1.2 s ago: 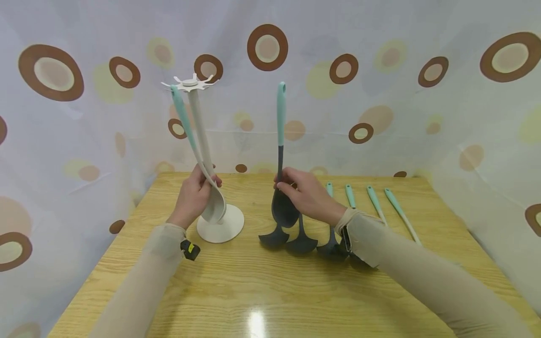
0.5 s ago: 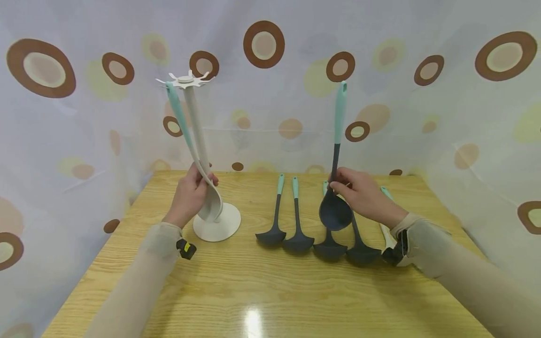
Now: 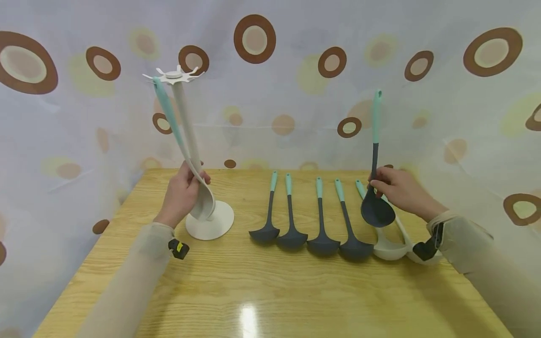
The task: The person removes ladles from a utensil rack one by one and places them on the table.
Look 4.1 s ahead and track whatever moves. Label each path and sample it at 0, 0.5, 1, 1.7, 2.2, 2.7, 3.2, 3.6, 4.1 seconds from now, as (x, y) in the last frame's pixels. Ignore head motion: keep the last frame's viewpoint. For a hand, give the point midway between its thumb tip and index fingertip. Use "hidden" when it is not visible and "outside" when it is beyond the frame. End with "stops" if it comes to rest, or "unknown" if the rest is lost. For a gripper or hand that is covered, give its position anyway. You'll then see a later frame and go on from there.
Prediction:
dark gray ladle with mint handle: (374, 159) (397, 171) (410, 184) (417, 205) (419, 213) stops
right hand: (372, 183) (395, 191) (411, 202) (420, 219) (422, 228) (421, 223) (417, 216) (389, 202) (354, 197)

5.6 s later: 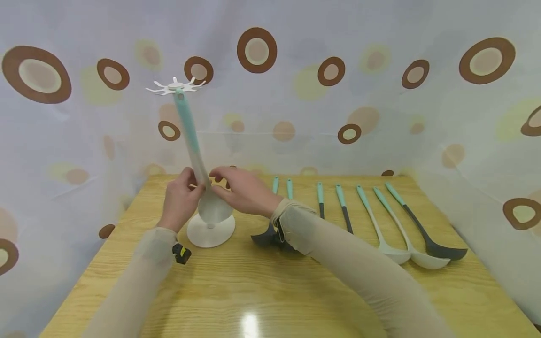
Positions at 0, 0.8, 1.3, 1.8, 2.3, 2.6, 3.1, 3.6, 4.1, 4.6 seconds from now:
white ladle with mint handle: (198, 161) (196, 164) (199, 166) (226, 166) (244, 170) (245, 178) (245, 185) (243, 190) (246, 195) (248, 204)
white utensil rack: (194, 157) (195, 156) (195, 156) (194, 157) (194, 157) (194, 156) (190, 154) (184, 152) stops
right hand: (219, 181) (211, 181) (214, 183) (232, 185) (247, 182) (249, 188) (250, 195) (250, 199) (252, 204) (254, 213)

